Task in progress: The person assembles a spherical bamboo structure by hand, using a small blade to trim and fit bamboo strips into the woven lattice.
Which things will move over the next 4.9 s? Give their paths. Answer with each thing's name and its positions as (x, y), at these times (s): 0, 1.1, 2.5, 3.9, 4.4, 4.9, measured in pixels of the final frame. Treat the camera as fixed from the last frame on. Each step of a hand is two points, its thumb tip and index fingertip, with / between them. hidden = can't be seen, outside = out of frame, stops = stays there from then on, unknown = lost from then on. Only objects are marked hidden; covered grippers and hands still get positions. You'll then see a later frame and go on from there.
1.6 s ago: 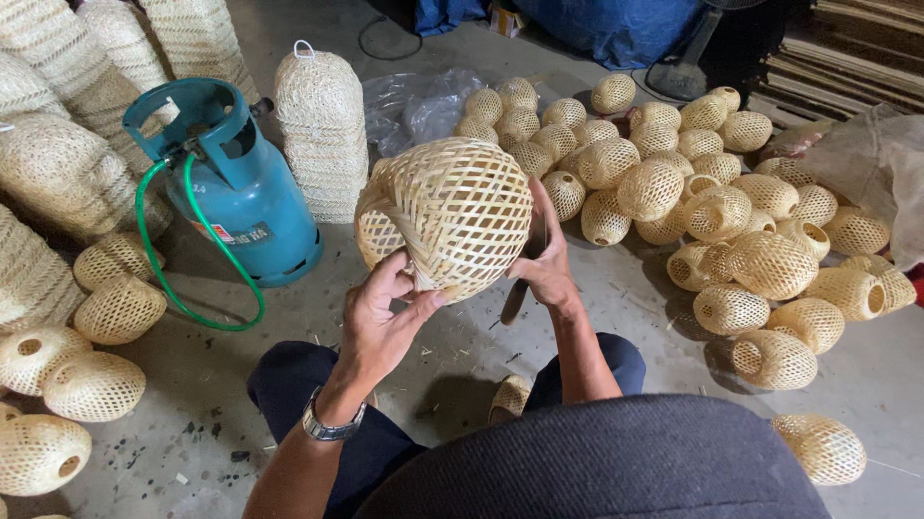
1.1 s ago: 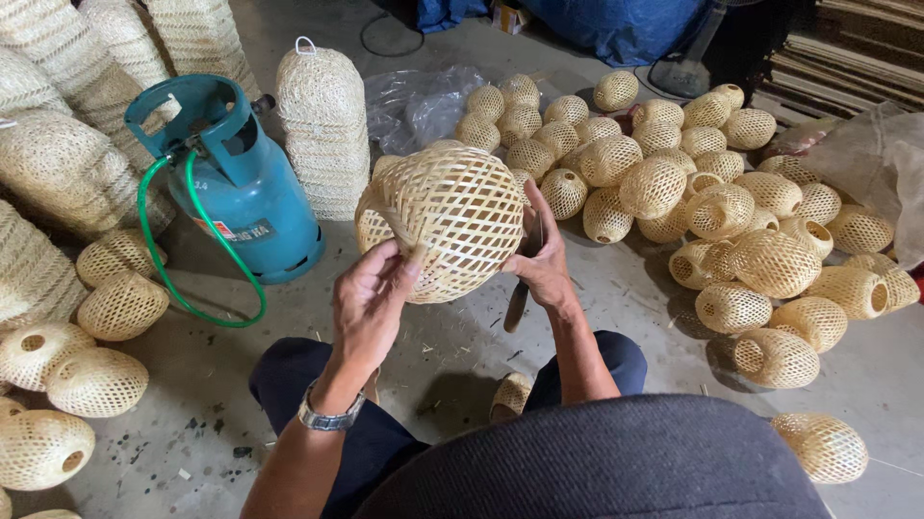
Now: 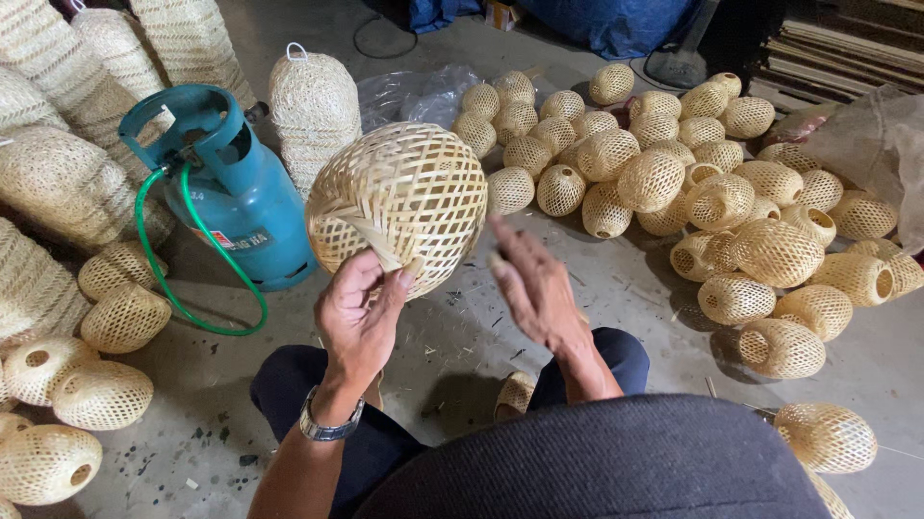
woven bamboo sphere: (397, 209) (409, 227) (413, 245) (401, 237) (410, 243) (410, 240)
left hand: (404, 272)/(397, 249) (404, 279)/(397, 248) (397, 289)/(404, 267) (388, 298)/(368, 254) (397, 302)/(375, 251) (398, 308)/(383, 255)
right hand: (496, 263)/(496, 211) (502, 249)/(523, 208) (450, 314)/(448, 280) (450, 312)/(445, 269) (456, 307)/(457, 259) (452, 312)/(439, 268)

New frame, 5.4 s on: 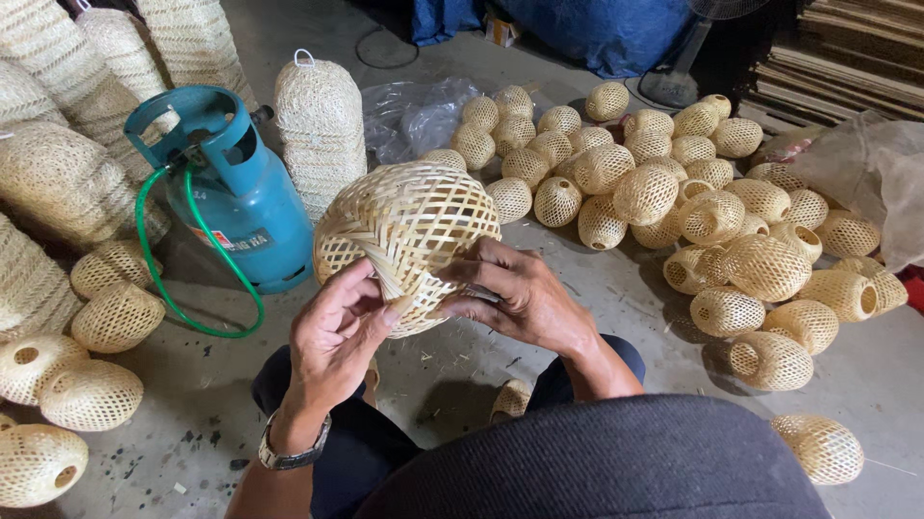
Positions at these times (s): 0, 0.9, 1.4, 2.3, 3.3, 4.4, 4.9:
woven bamboo sphere: (407, 245) (391, 228) (416, 258) (412, 262) (408, 268) (413, 261) (413, 250)
knife with wooden handle: hidden hidden (518, 294) hidden (535, 275) hidden hidden
left hand: (391, 314)/(377, 257) (387, 304)/(367, 254) (399, 303)/(379, 270) (392, 295)/(394, 259) (387, 285)/(392, 252) (387, 290)/(392, 242) (381, 288)/(383, 241)
right hand: (451, 320)/(442, 276) (452, 309)/(458, 254) (491, 252)/(485, 220) (446, 329)/(439, 284) (456, 310)/(433, 281) (475, 293)/(472, 268) (478, 282)/(482, 257)

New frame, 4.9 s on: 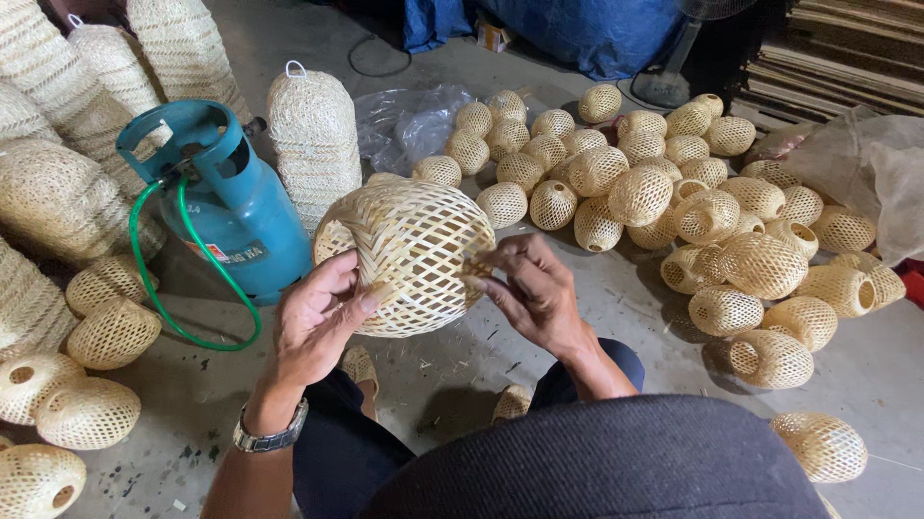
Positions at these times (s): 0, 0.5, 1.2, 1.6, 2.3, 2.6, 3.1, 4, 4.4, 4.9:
woven bamboo sphere: (406, 257) (405, 254) (399, 244) (432, 249) (449, 237) (447, 233) (467, 230) (477, 235) (470, 233) (419, 224)
knife with wooden handle: hidden hidden (534, 297) (513, 312) (515, 306) (514, 297) (520, 298) (534, 301) (532, 303) (526, 295)
left hand: (374, 296)/(376, 248) (376, 307)/(380, 258) (378, 317)/(379, 282) (412, 325)/(410, 289) (446, 300)/(441, 269) (445, 306)/(439, 282) (448, 313)/(433, 286) (431, 271)/(419, 244) (428, 279)/(422, 257) (431, 277)/(421, 261)
right hand: (472, 287)/(475, 261) (457, 316)/(457, 281) (510, 254)/(516, 229) (519, 269)/(490, 240) (534, 275)/(500, 246) (513, 268)/(499, 225) (520, 278)/(528, 224) (545, 279)/(547, 243) (543, 270)/(538, 243) (506, 271)/(520, 230)

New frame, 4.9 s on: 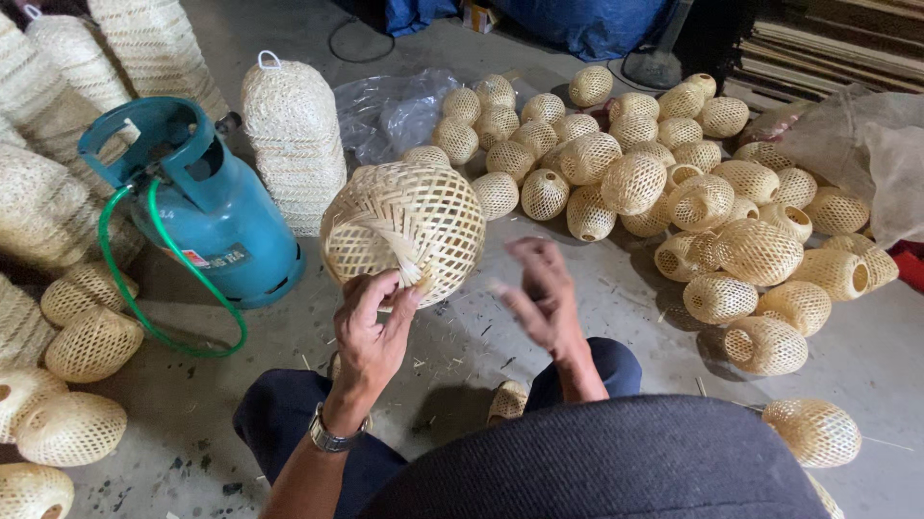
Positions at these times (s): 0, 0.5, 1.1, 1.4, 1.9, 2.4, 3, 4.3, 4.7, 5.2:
woven bamboo sphere: (403, 235) (406, 231) (427, 254) (419, 258) (420, 278) (416, 278) (407, 267) (383, 269) (377, 263) (387, 263)
knife with wooden handle: (517, 306) (510, 298) (533, 323) (527, 324) (510, 328) (532, 314) (569, 291) (525, 355) (497, 369) (506, 335)
left hand: (417, 290)/(405, 274) (421, 293)/(408, 276) (352, 282)/(357, 261) (329, 277)/(340, 261) (341, 286)/(360, 264) (335, 275)/(352, 260) (309, 252)/(335, 231) (298, 264)/(319, 254) (283, 269)/(301, 249) (309, 261)/(333, 246)
right hand: (496, 282)/(510, 239) (432, 319)/(439, 253) (521, 272)/(510, 258) (516, 282)/(510, 256) (494, 303)/(495, 253) (522, 290)/(507, 247) (479, 297)/(466, 238) (530, 293)/(512, 283) (493, 342)/(477, 338) (470, 321)/(480, 275)

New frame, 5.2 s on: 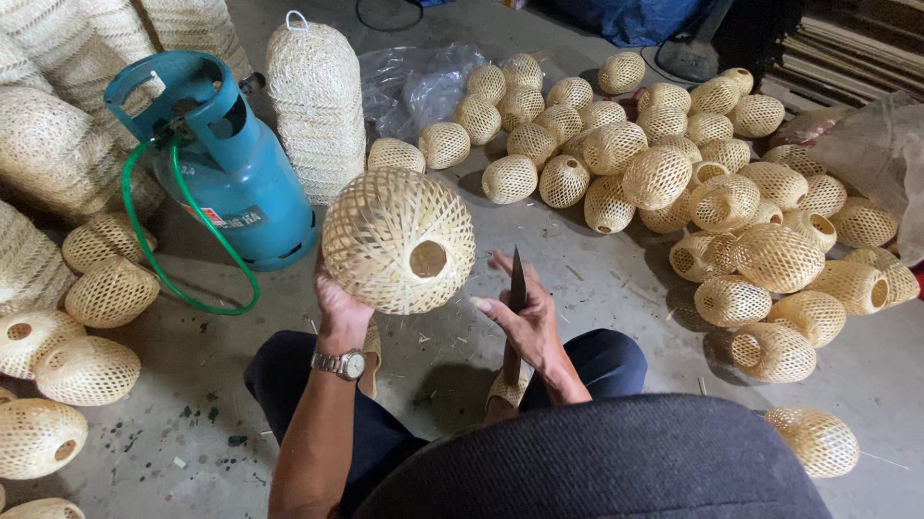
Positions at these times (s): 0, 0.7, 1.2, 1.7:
knife with wooden handle: (515, 320) (501, 297) (500, 299) (488, 295)
left hand: (320, 235)/(344, 221) (356, 268)/(362, 252) (355, 263)/(371, 249) (314, 269)/(332, 254)
right hand: (480, 305)/(493, 258) (464, 279)/(480, 232) (458, 280)/(481, 229) (462, 254)/(468, 226)

